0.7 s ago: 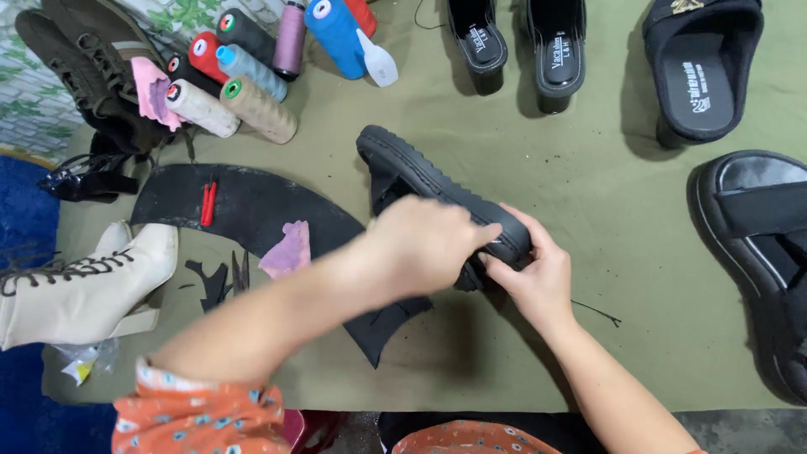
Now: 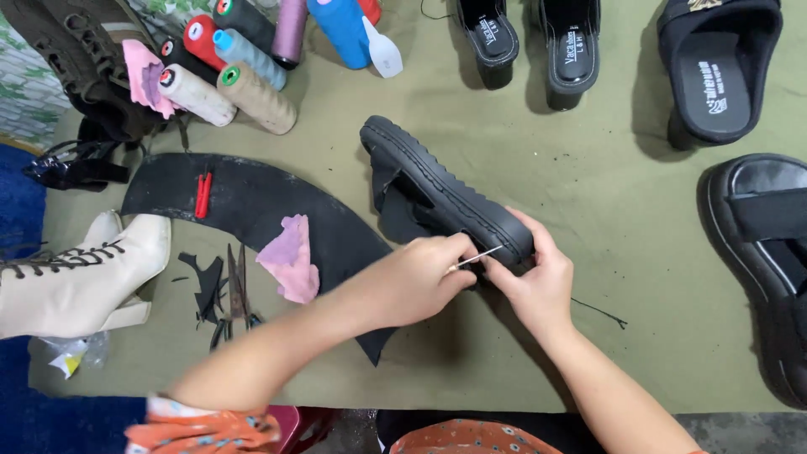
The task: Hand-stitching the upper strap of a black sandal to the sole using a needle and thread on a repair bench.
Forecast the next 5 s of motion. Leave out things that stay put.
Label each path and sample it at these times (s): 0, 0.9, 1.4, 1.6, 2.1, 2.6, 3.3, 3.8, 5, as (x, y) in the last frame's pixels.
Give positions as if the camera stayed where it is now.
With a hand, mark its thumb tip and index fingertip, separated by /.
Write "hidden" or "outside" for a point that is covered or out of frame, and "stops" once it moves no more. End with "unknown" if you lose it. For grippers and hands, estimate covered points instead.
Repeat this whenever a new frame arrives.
black thick-soled sandal: (441, 199) (452, 191) (455, 190) (453, 190) (454, 189) (448, 195) (448, 190) (447, 211) (504, 244)
stitching awl with wooden handle: (454, 266) (436, 244) (481, 243) (461, 257) (475, 251) (472, 251) (393, 236) (449, 288) (438, 136)
left hand: (471, 275)/(470, 265) (488, 241)/(485, 238) (474, 244)/(478, 239) (470, 257)/(487, 237) (475, 267)/(493, 243) (460, 260)/(479, 246) (470, 249)/(469, 242) (447, 275)/(478, 266) (452, 210)/(451, 237)
right hand: (480, 261)/(507, 212) (486, 257)/(515, 216) (492, 253)/(523, 214) (491, 254)/(524, 213) (491, 250)/(522, 211) (482, 258)/(514, 212) (487, 261)/(513, 215) (480, 259)/(504, 215) (488, 265)/(505, 219)

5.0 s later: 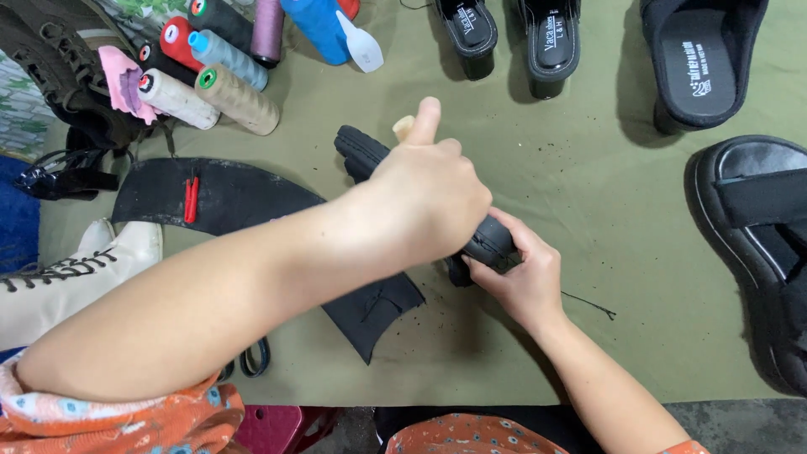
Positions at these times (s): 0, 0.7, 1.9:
black thick-soled sandal: (485, 237) (426, 196) (418, 191)
left hand: (424, 206)/(426, 234) (441, 269)/(469, 235) (429, 242)/(429, 237)

